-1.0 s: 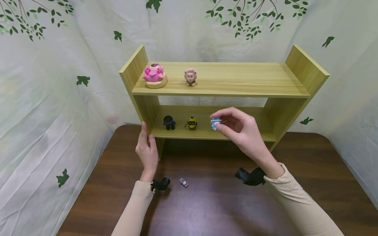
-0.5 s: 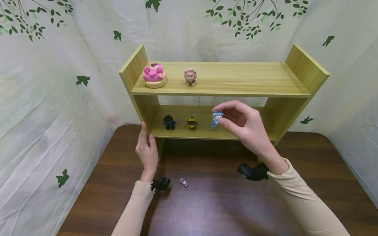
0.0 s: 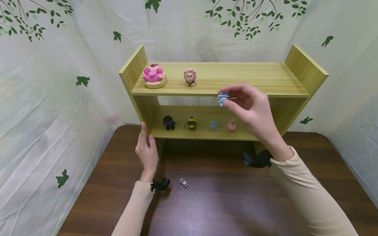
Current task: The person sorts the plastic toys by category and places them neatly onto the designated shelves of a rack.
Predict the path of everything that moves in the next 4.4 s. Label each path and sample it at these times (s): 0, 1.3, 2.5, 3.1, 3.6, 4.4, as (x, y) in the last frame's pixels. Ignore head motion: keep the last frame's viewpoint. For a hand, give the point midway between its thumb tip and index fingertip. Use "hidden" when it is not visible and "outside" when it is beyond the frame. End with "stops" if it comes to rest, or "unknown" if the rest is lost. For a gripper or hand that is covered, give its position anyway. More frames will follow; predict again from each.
small blue-hatted toy figure: (223, 99) (226, 74) (221, 78) stops
right hand: (216, 98) (218, 71) (215, 75) (216, 74) (222, 68) (224, 84)

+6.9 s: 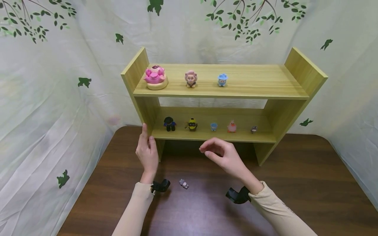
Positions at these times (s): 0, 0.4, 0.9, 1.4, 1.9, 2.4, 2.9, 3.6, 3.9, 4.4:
small gray and white toy figure: (184, 184) (184, 184) (184, 184) (184, 184) (184, 184) (183, 184) (184, 184) (190, 178) (192, 175) (196, 171)
right hand: (197, 151) (193, 162) (189, 170) (183, 177) (179, 183) (177, 185) (178, 184) (183, 177) (185, 175) (189, 170)

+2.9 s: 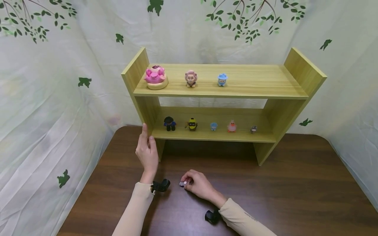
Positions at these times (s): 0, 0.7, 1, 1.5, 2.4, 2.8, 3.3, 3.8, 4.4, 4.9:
small gray and white toy figure: (184, 184) (190, 177) (192, 175) (196, 170) (199, 164) (202, 160) (209, 153) (218, 143) (228, 133) (237, 124)
right hand: (178, 184) (183, 177) (185, 174) (189, 170) (192, 162) (196, 158) (202, 151) (211, 141) (221, 131) (231, 121)

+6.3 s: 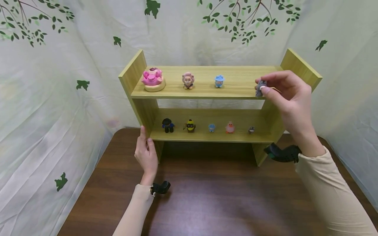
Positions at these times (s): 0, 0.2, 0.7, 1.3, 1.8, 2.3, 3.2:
small gray and white toy figure: (261, 88) (262, 82) (263, 77) (258, 78) (257, 80) stops
right hand: (258, 84) (259, 78) (258, 73) (253, 75) (251, 77) (251, 77) (264, 85)

